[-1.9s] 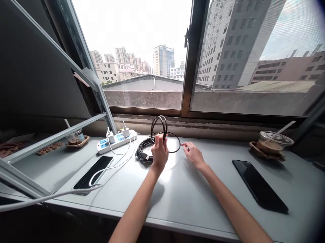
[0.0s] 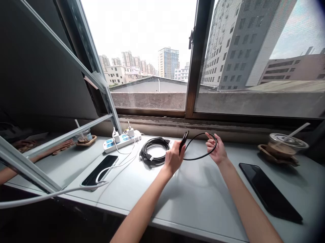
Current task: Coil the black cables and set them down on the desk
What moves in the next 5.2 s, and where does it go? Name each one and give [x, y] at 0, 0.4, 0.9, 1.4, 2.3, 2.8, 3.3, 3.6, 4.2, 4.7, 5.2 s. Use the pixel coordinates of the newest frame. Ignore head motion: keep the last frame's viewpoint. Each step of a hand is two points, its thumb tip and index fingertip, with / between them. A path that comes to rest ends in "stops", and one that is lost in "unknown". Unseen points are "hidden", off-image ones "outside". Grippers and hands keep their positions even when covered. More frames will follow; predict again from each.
black HDMI cable: [196, 145] [182, 143] [188, 151] [185, 146] [189, 144] [194, 138] [200, 140] [203, 140] [220, 122] [211, 117] [217, 115]
left hand: [184, 146]/[183, 146] [188, 152]/[186, 149] [198, 163]/[194, 165] [193, 158]/[193, 154] [177, 148]/[178, 146] [187, 153]/[188, 153] [182, 145]/[185, 143] [178, 141]/[179, 140] [219, 112]/[212, 123] [206, 103]/[207, 107] [216, 103]/[217, 117]
right hand: [213, 133]/[207, 133] [191, 142]/[185, 149] [194, 147]/[190, 146] [187, 155]/[184, 151] [207, 133]/[208, 140] [201, 125]/[195, 121] [202, 111]/[194, 116] [223, 106]/[212, 112] [224, 104]/[214, 104] [211, 116]/[209, 109] [214, 122]/[211, 111]

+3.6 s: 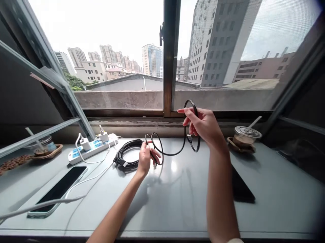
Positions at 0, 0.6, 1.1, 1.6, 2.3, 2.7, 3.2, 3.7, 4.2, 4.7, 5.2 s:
black HDMI cable: [173, 142] [183, 124] [176, 119] [181, 117] [191, 113] [177, 121] [153, 113] [164, 110] [177, 111] [172, 109] [155, 124]
left hand: [151, 145]/[153, 143] [180, 114]/[179, 125] [170, 104]/[175, 108] [177, 105]/[182, 118] [160, 102]/[167, 101] [148, 96]/[159, 99] unknown
right hand: [183, 108]/[177, 113] [181, 107]/[175, 106] [174, 119]/[173, 111] [177, 124]/[175, 112] [200, 113]/[204, 100] [214, 98]/[203, 103] [165, 115]/[170, 106] [196, 106]/[191, 103] [200, 102]/[196, 96] [171, 112]/[167, 107] [169, 108]/[171, 98]

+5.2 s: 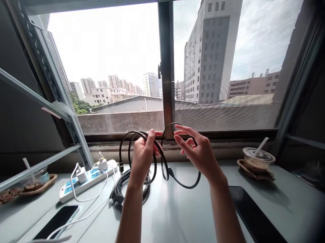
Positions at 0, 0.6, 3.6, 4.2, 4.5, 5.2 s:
black HDMI cable: [160, 155] [163, 158] [168, 127] [177, 130] [173, 135] [174, 148]
left hand: [156, 129]/[163, 134] [161, 130]/[171, 145] [173, 136]/[174, 147] [157, 127]/[160, 139] [153, 129]/[156, 137] [162, 133]/[162, 140]
right hand: [174, 139]/[174, 127] [172, 143]/[166, 127] [189, 137]/[186, 134] [192, 128]/[198, 118] [186, 132]/[198, 113] [182, 132]/[182, 125]

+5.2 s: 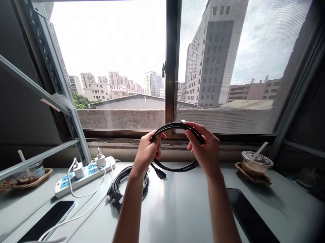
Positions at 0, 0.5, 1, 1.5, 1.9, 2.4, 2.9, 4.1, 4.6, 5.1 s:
black HDMI cable: [176, 146] [177, 147] [177, 148] [174, 151] [174, 154] [178, 156] [179, 149] [174, 154] [175, 164] [173, 178]
left hand: [165, 132]/[165, 138] [168, 128]/[166, 122] [168, 128]/[169, 132] [166, 130]/[160, 143] [167, 128]/[156, 144] [172, 130]/[167, 146] [172, 132]/[176, 136] [168, 150]/[162, 141] [162, 162]/[164, 153] [169, 169]/[166, 166]
right hand: [186, 132]/[186, 124] [191, 128]/[188, 125] [190, 129]/[187, 125] [186, 132]/[182, 128] [177, 139]/[177, 135] [185, 136]/[185, 131] [194, 128]/[196, 124] [184, 148]/[182, 143] [179, 153]/[181, 153] [177, 166]/[178, 165]

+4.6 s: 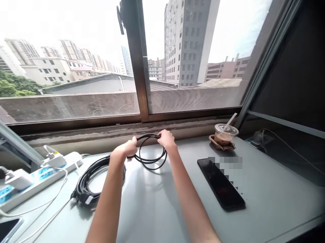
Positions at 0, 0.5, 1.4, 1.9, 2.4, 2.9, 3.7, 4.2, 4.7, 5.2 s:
black HDMI cable: [150, 150] [152, 163] [150, 161] [150, 162] stops
black HDMI cable: hidden [99, 182] [105, 175] [103, 179] [104, 178] [97, 142] [104, 134] [111, 125] [115, 127] [121, 147]
left hand: [136, 150]/[139, 140] [146, 155]/[143, 153] [125, 154]/[114, 157] [129, 163]/[119, 162] [125, 154]/[116, 160] [81, 127]/[86, 131] [41, 102]/[73, 107] outside/[23, 122] [14, 108]/[49, 152] [112, 113]/[112, 154]
right hand: [155, 137]/[158, 136] [155, 149]/[157, 149] [148, 150]/[149, 145] [149, 150]/[152, 144] [151, 150]/[153, 145] [147, 158]/[149, 148] [163, 104]/[152, 96] [209, 106]/[186, 92] [161, 108]/[170, 94] [131, 117]/[128, 110]

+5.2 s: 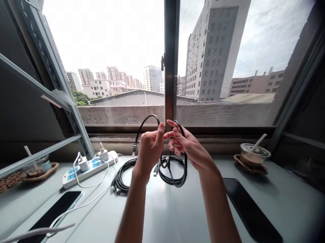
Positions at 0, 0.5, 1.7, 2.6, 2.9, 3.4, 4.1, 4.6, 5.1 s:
black HDMI cable: [164, 147] [171, 140] [176, 140] [181, 140] [172, 135] [185, 131] [175, 136] [177, 159] [175, 145]
left hand: [164, 124]/[159, 150] [166, 126]/[164, 155] [175, 134]/[170, 114] [162, 124]/[149, 144] [146, 121]/[137, 149] [168, 125]/[161, 145] [156, 123]/[147, 142] [159, 134]/[160, 146] [183, 153]/[182, 163]
right hand: [172, 128]/[167, 122] [176, 129]/[184, 116] [182, 132]/[177, 122] [195, 123]/[197, 118] [188, 125]/[183, 125] [201, 134]/[188, 134] [185, 131]/[192, 110] [173, 135]/[172, 124] [173, 140]/[167, 131]

